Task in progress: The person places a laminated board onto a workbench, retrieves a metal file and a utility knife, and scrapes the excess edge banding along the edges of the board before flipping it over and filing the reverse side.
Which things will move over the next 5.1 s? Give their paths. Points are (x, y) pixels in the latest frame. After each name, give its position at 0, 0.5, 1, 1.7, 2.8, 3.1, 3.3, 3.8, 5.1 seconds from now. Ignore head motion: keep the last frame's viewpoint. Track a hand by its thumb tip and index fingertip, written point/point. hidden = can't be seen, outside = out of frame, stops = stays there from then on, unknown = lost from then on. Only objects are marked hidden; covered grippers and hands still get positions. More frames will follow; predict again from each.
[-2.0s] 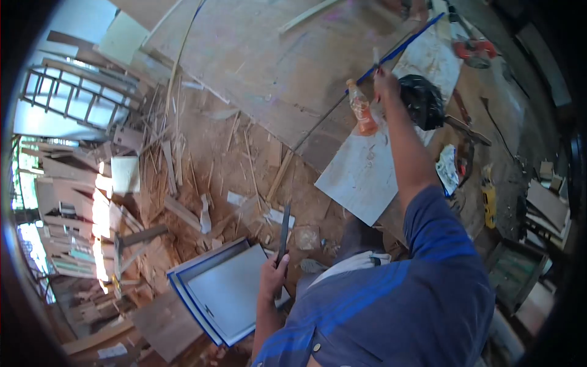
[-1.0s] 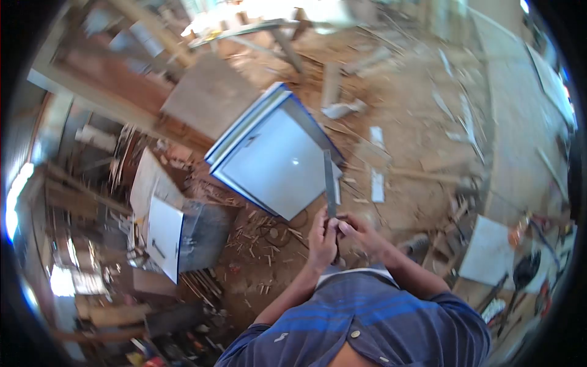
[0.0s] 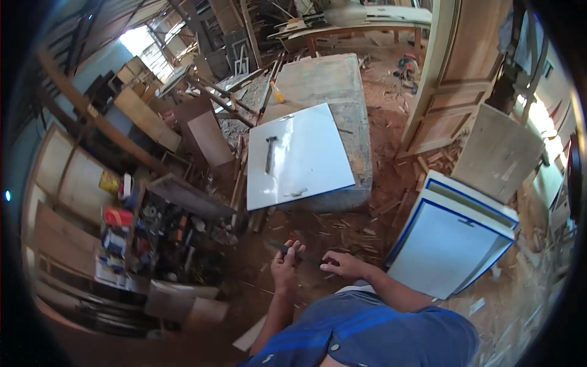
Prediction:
flat metal file: (293, 253) (329, 189) (326, 167) (342, 120) (351, 77) (323, 53) (318, 43) (314, 36) (325, 166)
white laminated board with blue edging and brown back: (297, 156) (297, 156) (297, 156) (295, 150) (276, 120) (266, 98) (260, 88) (264, 90) (281, 100)
hammer: (270, 154) (270, 154) (272, 149) hidden hidden (341, 123) (341, 123) (341, 123) hidden
left hand: (291, 246)/(290, 238) (279, 199)/(276, 201) (277, 157)/(270, 149) (295, 177)/(290, 182) (240, 141)/(243, 137) (232, 106)/(234, 104) (229, 96)/(231, 95) (219, 109)/(214, 112) (270, 46)/(263, 52)
right hand: (322, 267)/(323, 259) (337, 206)/(344, 207) (314, 182)/(319, 187) (342, 134)/(349, 130) (343, 86)/(346, 93) (309, 69)/(318, 64) (304, 56)/(312, 54) (303, 46)/(312, 48) (326, 163)/(318, 171)

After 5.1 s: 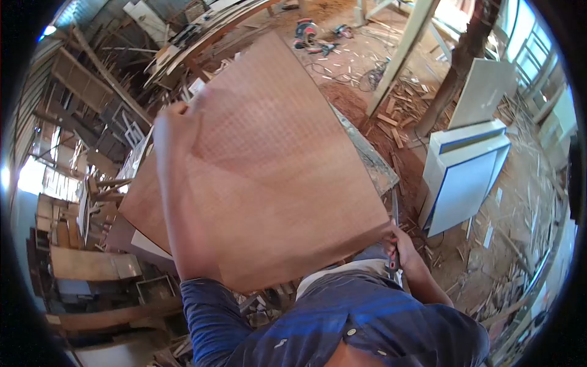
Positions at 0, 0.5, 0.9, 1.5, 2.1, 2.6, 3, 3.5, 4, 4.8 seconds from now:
flat metal file: (395, 225) (395, 268) (421, 257) (416, 239) (410, 220) (395, 225) (408, 188) (386, 165) (377, 168) (388, 175)
white laminated board with blue edging and brown back: (261, 174) (318, 202) (326, 200) (327, 200) (317, 203) (321, 198) (325, 203) stops
left hand: (200, 96)/(188, 115) (343, 131)/(318, 139) (351, 133)/(329, 141) (355, 138)/(335, 145) (341, 136)/(327, 140) (342, 157)/(326, 144) (334, 182)/(313, 169) stops
right hand: (393, 220)/(389, 235) (394, 266)/(384, 274) (411, 257)/(407, 263) (370, 191)/(370, 190) (401, 232)/(402, 236) (387, 237)/(390, 238) (410, 201)/(408, 197) (399, 177)/(392, 165) (392, 179)/(385, 169) (397, 187)/(391, 178)

